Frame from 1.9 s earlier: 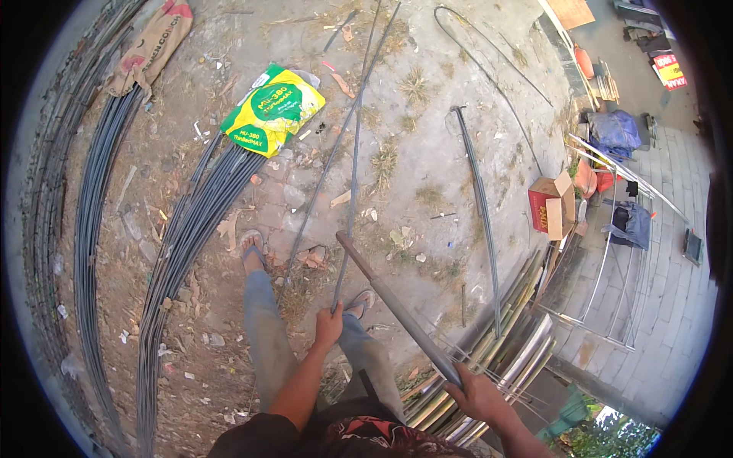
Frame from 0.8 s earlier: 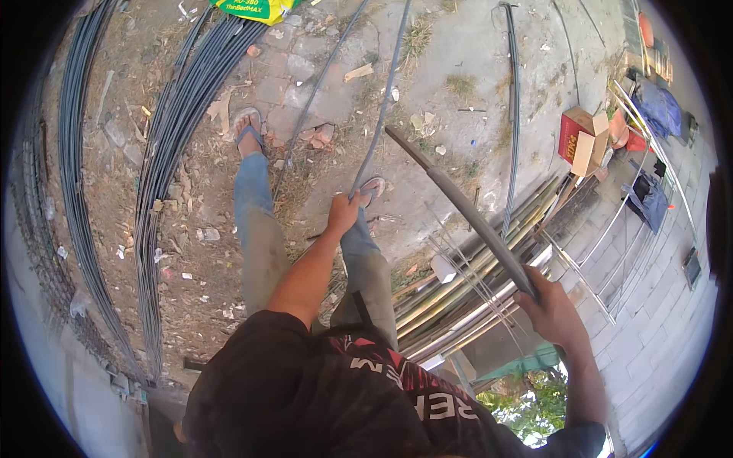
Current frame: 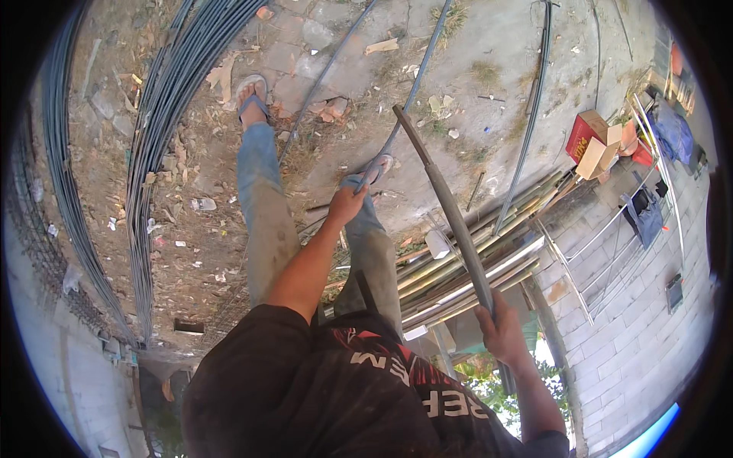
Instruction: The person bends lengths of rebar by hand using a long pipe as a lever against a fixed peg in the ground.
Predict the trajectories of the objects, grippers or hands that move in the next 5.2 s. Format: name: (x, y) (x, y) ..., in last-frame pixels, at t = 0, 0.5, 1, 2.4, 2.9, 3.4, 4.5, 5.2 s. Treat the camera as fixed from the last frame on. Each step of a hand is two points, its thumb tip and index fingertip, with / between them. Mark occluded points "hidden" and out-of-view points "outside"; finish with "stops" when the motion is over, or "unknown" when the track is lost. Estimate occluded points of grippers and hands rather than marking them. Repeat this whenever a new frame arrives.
long metal pipe bending lever: (456, 223) (452, 197) (445, 209) (396, 168) (431, 183) (442, 179) (363, 122) (424, 153)
long rebar rod: (407, 105) (394, 112) (401, 112) (338, 103) (383, 116) (346, 111) (355, 21) (362, 88)
left hand: (367, 183)/(355, 200) (366, 175)/(355, 187) (375, 175)/(365, 184) (330, 140)/(325, 154) (368, 166)/(361, 179) (332, 183)/(325, 193) (306, 137)/(301, 145) (345, 170)/(338, 182)
right hand: (483, 306)/(489, 294) (477, 267)/(481, 260) (461, 273)/(469, 271) (409, 227)/(419, 220) (453, 253)/(463, 244) (493, 266)/(494, 243) (378, 176)/(394, 164) (466, 238)/(474, 219)

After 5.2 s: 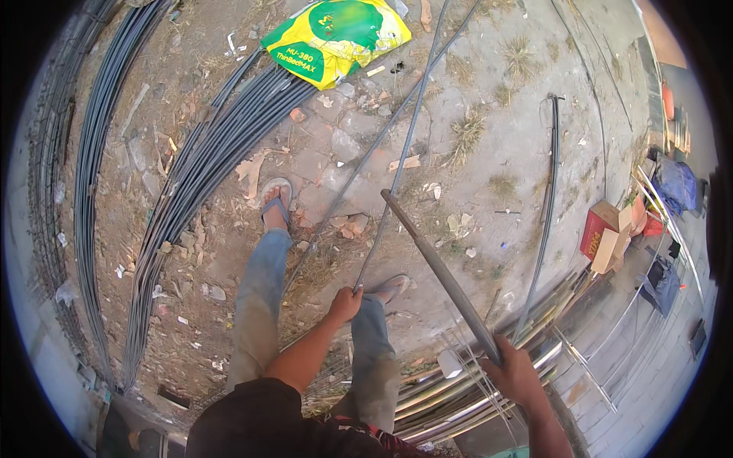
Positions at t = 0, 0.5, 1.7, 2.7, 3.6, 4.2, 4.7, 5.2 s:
long metal pipe bending lever: (444, 278) (469, 288) (504, 219) (430, 241) (451, 311) (409, 338) (374, 328) (349, 317)
long rebar rod: (387, 206) (430, 198) (417, 181) (416, 150) (399, 222) (384, 229) (373, 221) (346, 192)
left hand: (362, 289)/(354, 299) (369, 288)/(360, 299) (369, 267)/(359, 283) (382, 269)/(372, 269) (361, 283)/(353, 286) (353, 279)/(348, 283) (349, 265)/(336, 277) (320, 247)/(307, 246)
right hand: (483, 363)/(492, 342) (495, 369)/(504, 351) (546, 304)/(558, 295) (448, 352)/(457, 335) (503, 384)/(517, 376) (440, 433)/(452, 426) (382, 421)/(395, 419) (353, 392)/(365, 390)

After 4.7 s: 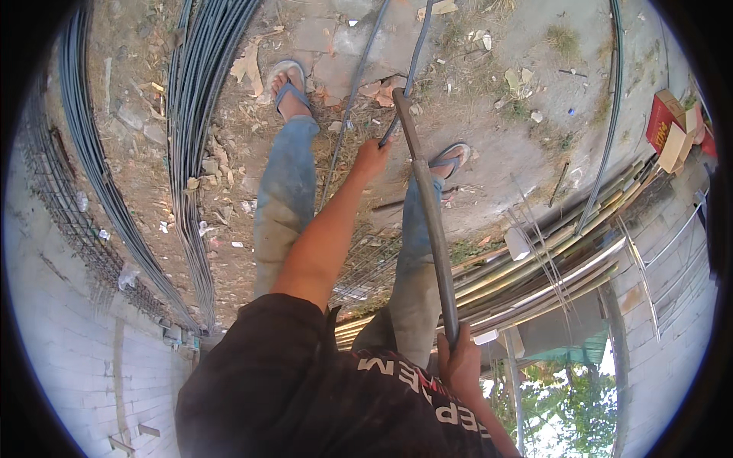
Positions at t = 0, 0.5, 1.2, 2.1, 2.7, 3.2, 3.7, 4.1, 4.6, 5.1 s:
long metal pipe bending lever: (432, 215) (398, 205) (360, 163) (388, 189) (438, 149) (435, 136) (440, 136) (460, 139) (467, 157) (471, 158)
long rebar rod: (410, 80) (368, 54) (394, 43) (394, 43) (356, 46) (330, 26) (410, 58) (398, 69) (389, 73) (385, 74)
left hand: (392, 139)/(380, 155) (354, 124)/(339, 126) (373, 169)/(364, 182) (370, 169)/(372, 174) (334, 59)/(314, 60) (331, 58)/(321, 71) (378, 87)/(373, 96) (378, 101)/(375, 106) (377, 110)/(373, 116) (378, 112)/(374, 115)
right hand: (446, 337)/(460, 333) (411, 303)/(425, 298) (365, 243)/(377, 239) (382, 235)/(390, 235) (425, 201)/(425, 203) (427, 196)/(429, 198) (421, 189)/(423, 192) (440, 211)/(442, 212) (508, 249)/(517, 238) (511, 252)/(516, 236)

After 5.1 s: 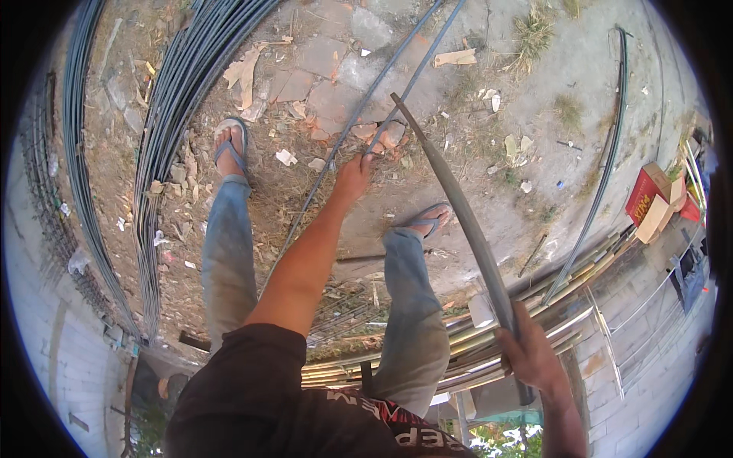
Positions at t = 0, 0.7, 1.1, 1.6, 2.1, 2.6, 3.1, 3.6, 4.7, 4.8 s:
long metal pipe bending lever: (470, 227) (425, 239) (383, 217) (357, 205) (362, 206) (445, 272) (449, 279) (443, 281) (499, 317) (507, 319)
long rebar rod: (389, 117) (388, 120) (413, 80) (413, 80) (413, 80) (413, 80) (405, 166) (429, 96) hidden hidden
long rebar rod: (349, 124) (349, 124) (349, 124) (349, 124) (349, 124) (345, 128) (326, 130) (364, 69) (358, 116) (358, 116)
left hand: (370, 157)/(364, 160) (366, 153)/(358, 155) (384, 214)/(386, 235) (362, 211)/(356, 231) (368, 208)/(363, 227) (306, 229)/(295, 232) (358, 189)/(341, 188) (340, 184)/(319, 168) (335, 362)/(331, 352) (344, 358)/(341, 348)
right hand: (498, 335)/(505, 318) (425, 342)/(442, 320) (367, 318)/(388, 294) (329, 292)/(355, 269) (342, 290)/(362, 271) (416, 365)/(421, 360) (407, 374)/(409, 376) (414, 360)/(421, 342) (490, 334)/(490, 338) (495, 336)/(495, 340)

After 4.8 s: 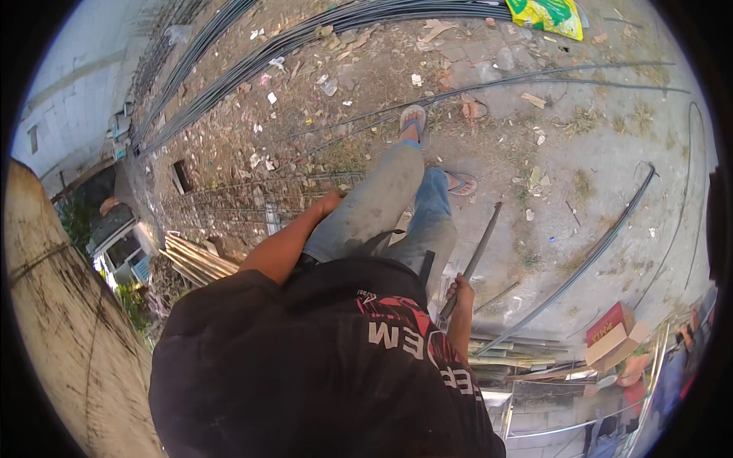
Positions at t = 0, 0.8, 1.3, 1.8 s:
long metal pipe bending lever: (473, 261) (475, 246) (399, 260) (279, 243)
left hand: (343, 201)/(342, 200) (330, 202)/(331, 206) (265, 178)/(268, 176) (213, 151)/(213, 155)
right hand: (456, 271)/(453, 277) (460, 274)/(462, 280) (373, 280)/(370, 285) (259, 258)/(255, 262)

